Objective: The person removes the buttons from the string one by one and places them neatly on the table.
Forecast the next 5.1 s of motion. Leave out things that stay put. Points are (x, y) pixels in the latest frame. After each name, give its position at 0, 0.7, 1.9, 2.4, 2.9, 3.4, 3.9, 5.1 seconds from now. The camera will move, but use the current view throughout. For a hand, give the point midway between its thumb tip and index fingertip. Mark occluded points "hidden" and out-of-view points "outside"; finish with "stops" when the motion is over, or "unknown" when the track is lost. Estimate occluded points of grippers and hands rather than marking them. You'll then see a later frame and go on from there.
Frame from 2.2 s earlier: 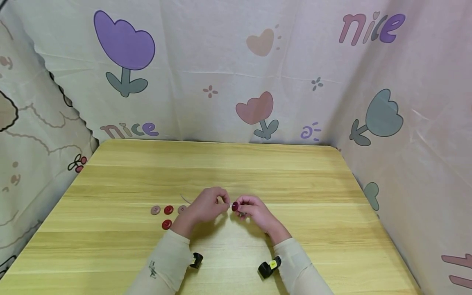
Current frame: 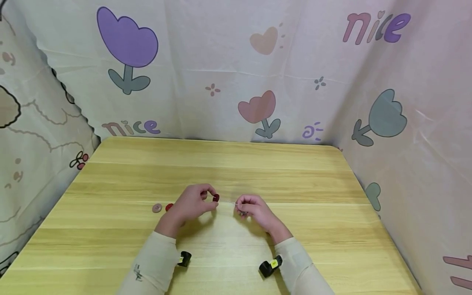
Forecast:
dark red button: (216, 198) (202, 194) (184, 191) (178, 191) (173, 191) (167, 191) (156, 193) (152, 218)
thin string: (226, 203) (217, 200) (209, 198) (207, 198) (205, 198) (203, 198) (199, 199) (205, 208)
left hand: (212, 203) (197, 198) (178, 195) (171, 195) (166, 195) (161, 195) (151, 196) (146, 223)

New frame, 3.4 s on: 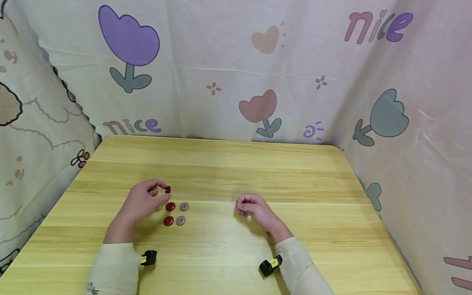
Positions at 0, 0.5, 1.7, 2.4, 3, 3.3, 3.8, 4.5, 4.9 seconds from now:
dark red button: (168, 189) (157, 191) (153, 217) (155, 220) stops
thin string: (204, 197) (200, 198) (205, 207) (206, 206) (205, 206) (205, 207) (221, 208) (230, 206) (182, 207)
left hand: (162, 193) (152, 194) (147, 221) (147, 226) (155, 214) (175, 206) (209, 210) (226, 210) (229, 210)

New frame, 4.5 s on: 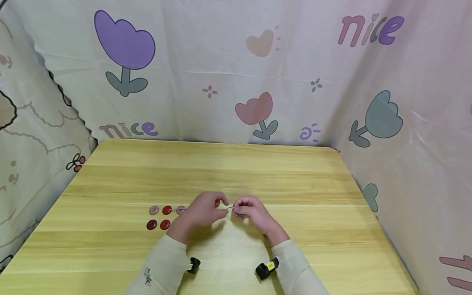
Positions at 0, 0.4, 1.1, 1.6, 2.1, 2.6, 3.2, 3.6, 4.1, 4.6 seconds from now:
thin string: (226, 208) (178, 210) (178, 210) (178, 211) (178, 211) (178, 212) (178, 211) (179, 212) (186, 207) (186, 207)

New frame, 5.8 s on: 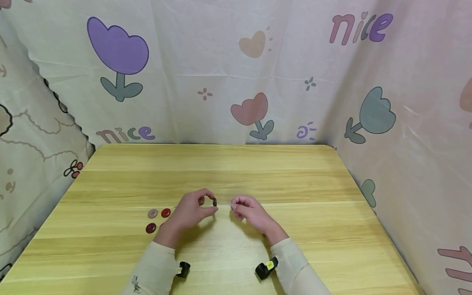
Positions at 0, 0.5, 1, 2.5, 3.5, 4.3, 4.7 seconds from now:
brown button: (215, 202) (207, 201) (198, 199) (172, 194) (159, 192) (148, 192) (142, 192)
thin string: (223, 204) (219, 203) (213, 203) (202, 199) (198, 198) stops
left hand: (211, 207) (202, 206) (193, 203) (167, 197) (154, 195) (141, 194) (136, 195)

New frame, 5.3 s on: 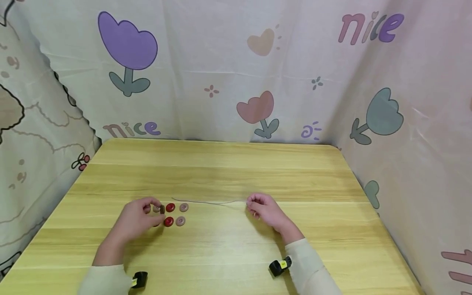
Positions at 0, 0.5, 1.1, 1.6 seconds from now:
brown button: (162, 209) (170, 226) (176, 232) (178, 233)
thin string: (209, 202) (220, 204) (229, 203) (234, 202)
left hand: (156, 214) (164, 233) (169, 238) (171, 239)
right hand: (243, 207) (256, 210) (266, 208) (270, 206)

